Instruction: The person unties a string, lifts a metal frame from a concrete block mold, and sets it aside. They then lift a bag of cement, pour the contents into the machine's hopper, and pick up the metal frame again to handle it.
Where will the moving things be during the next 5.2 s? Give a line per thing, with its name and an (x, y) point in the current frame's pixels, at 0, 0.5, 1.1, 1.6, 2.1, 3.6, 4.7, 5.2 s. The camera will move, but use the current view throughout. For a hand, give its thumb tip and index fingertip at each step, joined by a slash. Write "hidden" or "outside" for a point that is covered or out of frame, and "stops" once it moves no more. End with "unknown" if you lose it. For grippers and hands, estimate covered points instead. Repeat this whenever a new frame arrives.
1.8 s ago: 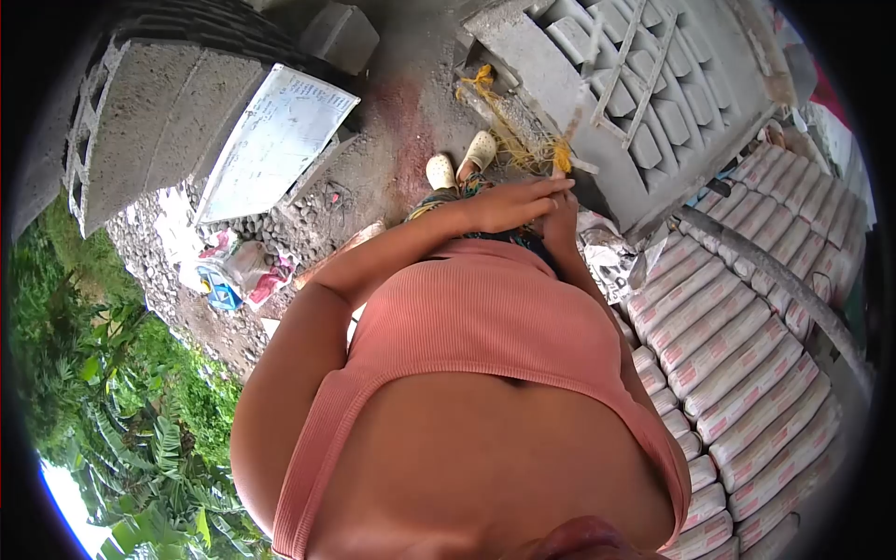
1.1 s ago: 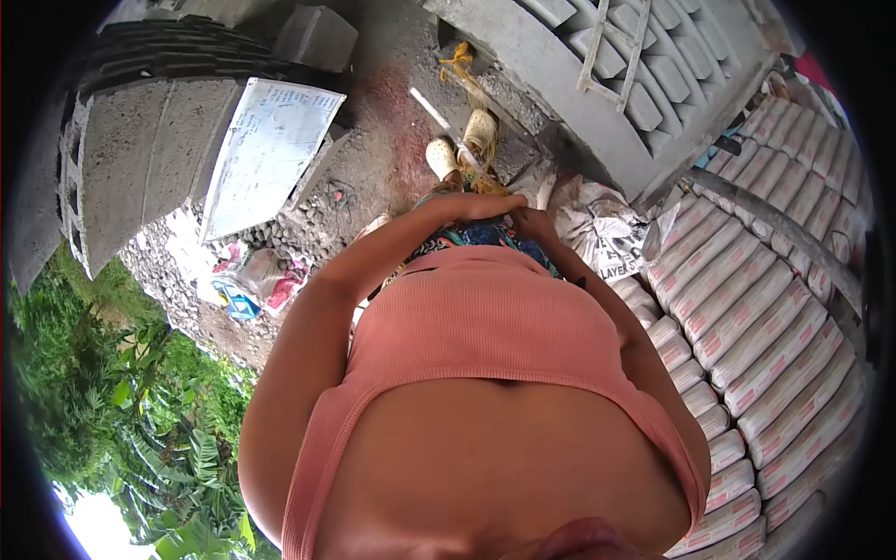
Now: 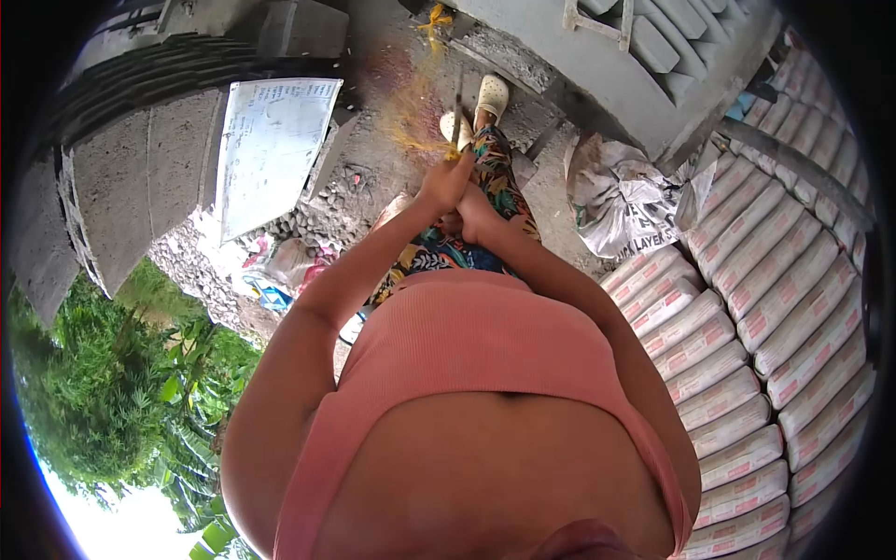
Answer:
metal rod with yellow string: (456, 133) (458, 125) (505, 138) (502, 132) (495, 131) (517, 118) (451, 95) (422, 54)
left hand: (468, 168)/(467, 161) (460, 152)/(460, 166) (515, 143)/(508, 161) (502, 142)/(503, 161) (495, 134)/(499, 154) (519, 129)/(518, 150) (444, 99)/(458, 127) (460, 151)/(490, 124)
right hand: (446, 177)/(450, 194) (444, 171)/(442, 187) (488, 154)/(473, 176) (482, 157)/(474, 181) (476, 156)/(470, 179) (493, 155)/(496, 172) (435, 126)/(450, 140) (478, 136)/(498, 168)

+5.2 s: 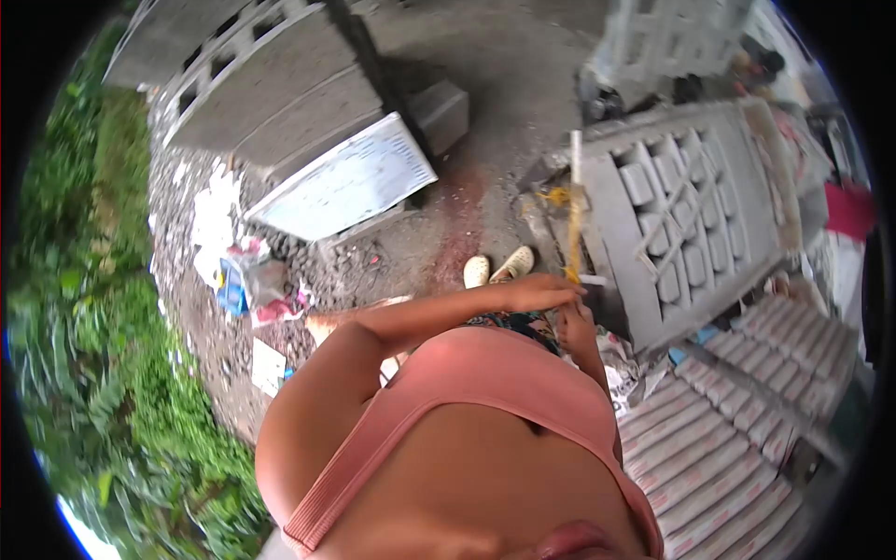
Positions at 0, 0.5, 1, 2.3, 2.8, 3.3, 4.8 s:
metal rod with yellow string: (574, 231) (575, 218) (622, 229) (598, 257) (648, 331) (628, 336) (667, 319)
ladder-shaped metal frame: (679, 213) (679, 213) (679, 213) (679, 213) (679, 213) (679, 217) (702, 209)
left hand: (570, 297)/(581, 292) (568, 292)/(574, 286) (600, 270)/(611, 265) (582, 224)/(584, 237) (595, 239)/(593, 254) (626, 255)/(629, 259) (678, 295)/(683, 302)
right hand: (566, 294)/(565, 318) (582, 280)/(578, 303) (611, 275)/(602, 296) (564, 275)/(546, 283) (611, 330)/(586, 329) (613, 343)/(592, 344) (651, 324)/(653, 326)

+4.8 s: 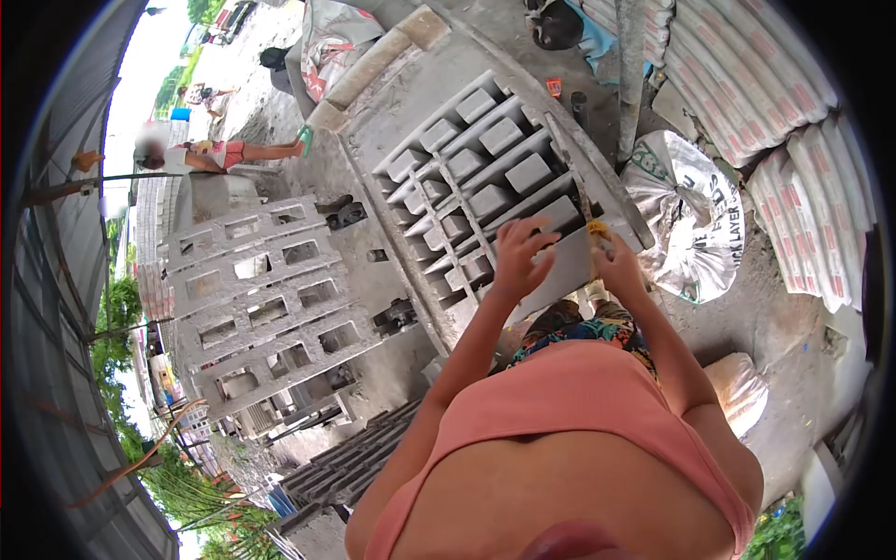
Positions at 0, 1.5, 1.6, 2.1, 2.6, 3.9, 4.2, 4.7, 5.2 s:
metal rod with yellow string: (589, 217) (581, 199) (589, 219) (569, 184) (588, 229) (547, 225) (551, 228) (531, 248) (519, 253)
left hand: (549, 251)/(555, 240) (595, 206)/(590, 244) (608, 222)/(595, 254) (586, 189)/(579, 224) (612, 236)/(599, 263) (583, 260)/(578, 279) (587, 255)/(583, 274) (572, 248)/(570, 287) (511, 231)/(534, 257)
right hand: (597, 248)/(602, 232) (599, 268)/(597, 253) (609, 282)/(609, 267) (587, 246)/(584, 234) (609, 290)/(606, 277) (585, 301)/(581, 289) (590, 299)/(587, 289) (592, 343)/(596, 297) (537, 289)/(563, 312)

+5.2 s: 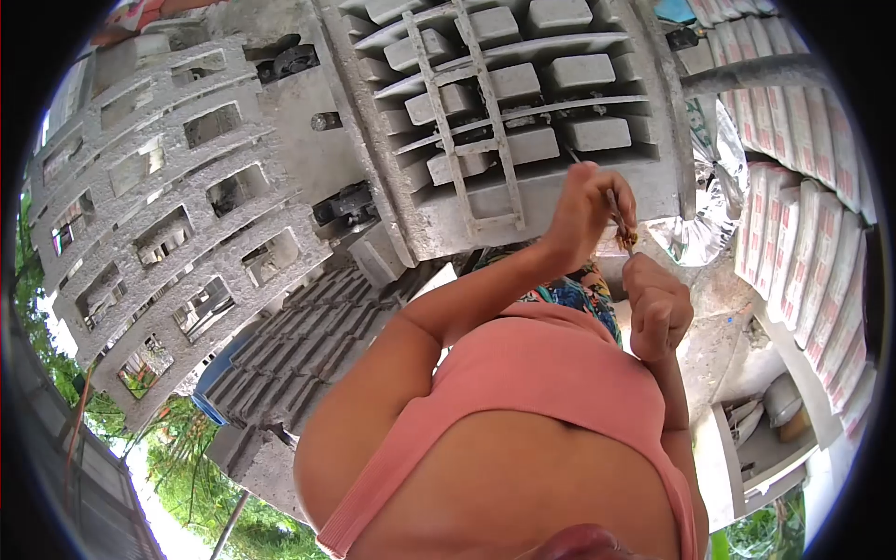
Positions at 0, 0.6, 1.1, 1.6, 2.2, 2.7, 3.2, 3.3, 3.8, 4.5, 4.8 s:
metal rod with yellow string: (610, 207) (591, 144) (557, 162) (559, 147) (561, 165) (540, 168) (552, 172) (566, 172) (600, 156) (582, 177) (537, 195)
left hand: (592, 159)/(615, 210) (477, 122)/(509, 126) (443, 120)/(476, 121) (449, 123)/(475, 121) (463, 142)/(484, 140) (450, 150)/(471, 146) (487, 144)/(510, 136) (520, 161)/(543, 146) (639, 188)/(627, 142) (599, 215)/(607, 174) (567, 251)/(582, 191)
right hand: (658, 301)/(652, 315) (617, 106)/(625, 158) (554, 182)/(600, 198) (607, 124)/(606, 163) (593, 134)/(603, 167) (563, 151)/(576, 173) (578, 155)/(595, 187) (592, 175)/(602, 193) (640, 132)/(663, 147) (627, 184)/(643, 206) (622, 191)/(633, 227)

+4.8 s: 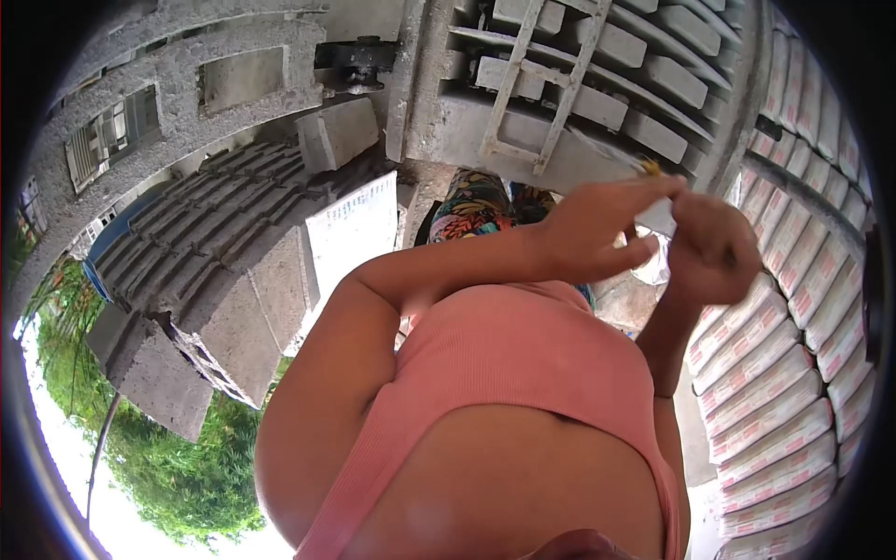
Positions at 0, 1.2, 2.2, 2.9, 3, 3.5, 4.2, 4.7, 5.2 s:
metal rod with yellow string: (641, 168) (641, 178) (658, 148) (672, 144) (698, 159) (707, 166) (697, 169) (695, 183) (694, 188)
left hand: (646, 239)/(677, 192) (638, 175)/(662, 165) (657, 179)/(662, 153) (675, 190)/(671, 163) (686, 182)/(682, 166) (678, 169)/(688, 179) (655, 161)/(665, 185) (583, 139)/(610, 135) (492, 115)/(551, 97)
right hand: (737, 230)/(715, 257) (652, 188)/(661, 197) (685, 190)/(665, 205) (682, 184)/(675, 199) (687, 179)/(683, 195) (708, 190)/(690, 181) (677, 185)/(672, 198) (706, 200)/(695, 196) (704, 192)/(696, 188)

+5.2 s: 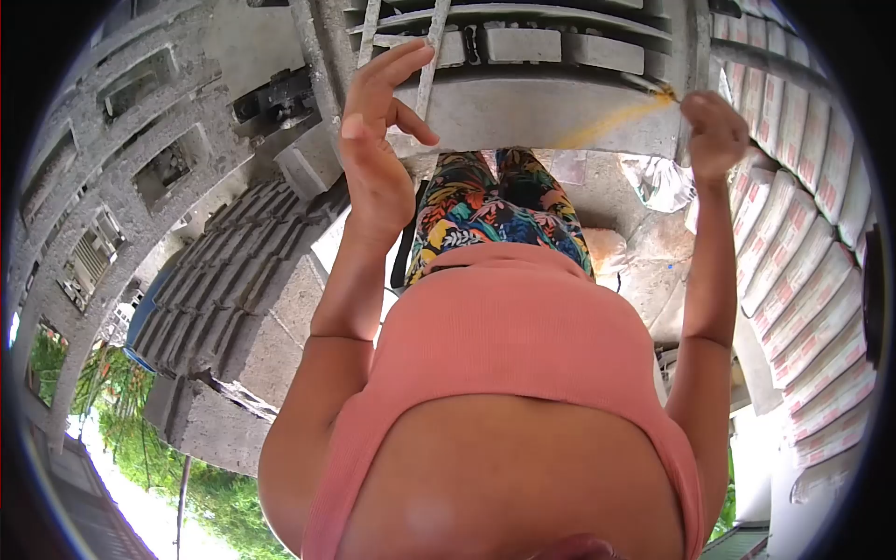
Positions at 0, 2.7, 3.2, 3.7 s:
metal rod with yellow string: (661, 92) hidden hidden (639, 138)
left hand: (345, 116)/(434, 59) (585, 58)/(594, 73) (644, 66)/(642, 74) (762, 247)/(760, 225)
right hand: (673, 94)/(663, 93) (529, 71)/(526, 81) (620, 57)/(611, 70) (730, 241)/(716, 202)

